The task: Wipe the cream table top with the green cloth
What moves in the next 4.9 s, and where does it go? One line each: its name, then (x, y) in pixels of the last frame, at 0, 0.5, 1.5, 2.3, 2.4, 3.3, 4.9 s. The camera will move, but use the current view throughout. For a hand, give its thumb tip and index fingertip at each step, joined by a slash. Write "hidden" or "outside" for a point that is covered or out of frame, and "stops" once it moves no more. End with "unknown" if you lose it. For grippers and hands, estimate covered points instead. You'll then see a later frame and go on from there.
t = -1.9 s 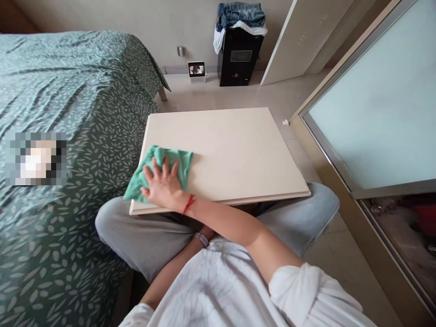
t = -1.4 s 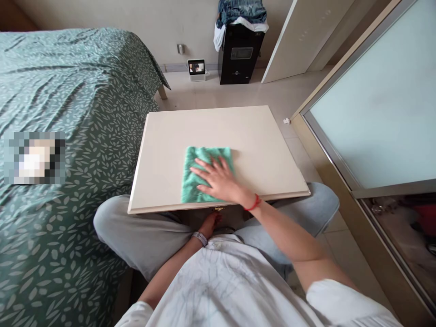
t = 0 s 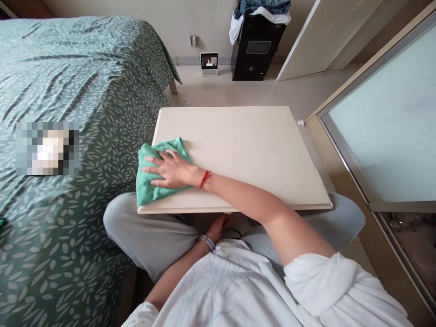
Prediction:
mint green cloth: (164, 170) (203, 120) (188, 140) (272, 137) (288, 146) (171, 168) (200, 191)
right hand: (154, 182)/(142, 171) (192, 121)/(193, 112) (174, 145)/(176, 130) (258, 135)/(257, 125) (279, 141)/(280, 132) (164, 179)/(155, 163) (194, 211)/(179, 192)

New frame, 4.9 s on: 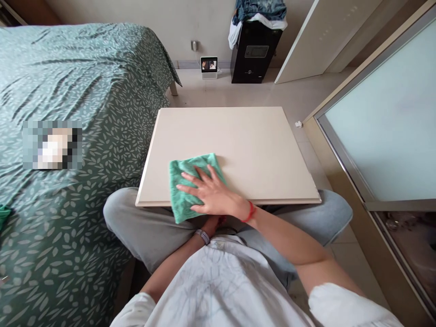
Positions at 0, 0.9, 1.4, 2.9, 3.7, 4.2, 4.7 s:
mint green cloth: (196, 186) (211, 186) (174, 157) (164, 157) (282, 142) (181, 149) (182, 125)
right hand: (190, 205)/(176, 187) (199, 206)/(189, 184) (166, 166)/(154, 156) (152, 168)/(146, 154) (268, 140)/(272, 130) (172, 162)/(165, 145) (171, 131)/(170, 119)

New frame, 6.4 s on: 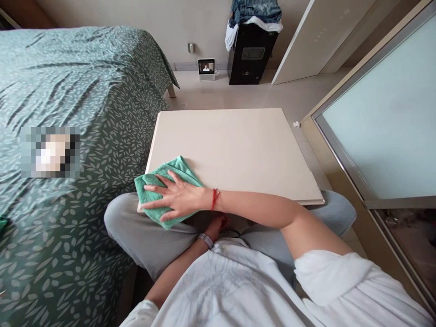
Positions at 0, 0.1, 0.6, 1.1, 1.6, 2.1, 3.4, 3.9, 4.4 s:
mint green cloth: (168, 191) (165, 171) (219, 122) (279, 138) (200, 139) (170, 158) (155, 186) (223, 189) (294, 158)
right hand: (160, 213)/(141, 206) (152, 187)/(141, 174) (203, 120)/(209, 113) (267, 127)/(276, 122) (182, 143)/(186, 129) (156, 169)/(152, 155) (133, 205)/(133, 181) (210, 209)/(199, 186) (282, 148)/(285, 140)

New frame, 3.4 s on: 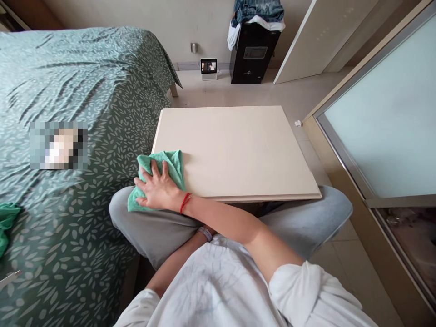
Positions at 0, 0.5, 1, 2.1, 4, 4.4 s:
mint green cloth: (157, 180) (223, 184) (293, 155) (161, 152) (205, 154) (289, 154)
right hand: (136, 197)/(137, 175) (210, 203)/(200, 180) (281, 145)/(285, 137) (143, 164)/(139, 154) (193, 165)/(186, 151) (275, 151)/(276, 140)

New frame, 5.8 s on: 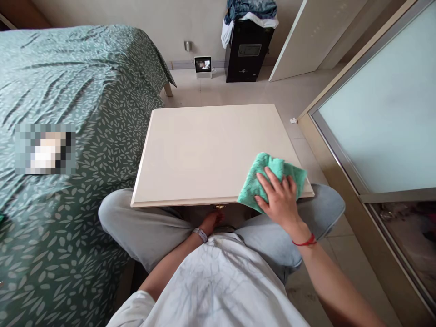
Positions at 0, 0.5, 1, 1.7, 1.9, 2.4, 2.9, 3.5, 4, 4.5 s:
mint green cloth: (271, 183) (270, 133) (166, 134) (259, 133) (281, 144) (184, 150) (177, 168) (289, 166) (156, 181) (213, 179)
right hand: (254, 192)/(250, 174) (254, 128)/(260, 118) (150, 141)/(152, 126) (248, 134)/(245, 123) (274, 139)/(277, 130) (170, 159)/(171, 142) (171, 179)/(156, 169) (276, 154)/(285, 146) (137, 200)/(135, 176) (199, 196)/(194, 175)

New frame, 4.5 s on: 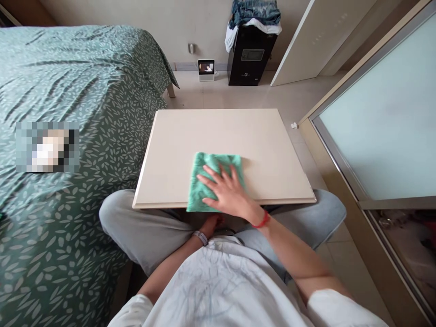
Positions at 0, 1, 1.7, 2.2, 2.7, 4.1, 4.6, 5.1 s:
mint green cloth: (215, 182) (174, 160) (249, 134) (259, 131) (167, 133) (164, 140) (242, 128) (255, 143)
right hand: (201, 198)/(196, 177) (156, 175)/(151, 158) (233, 135)/(231, 125) (240, 129)/(244, 120) (154, 141)/(150, 129) (149, 150)/(147, 135) (228, 132)/(228, 121) (237, 145)/(241, 132)

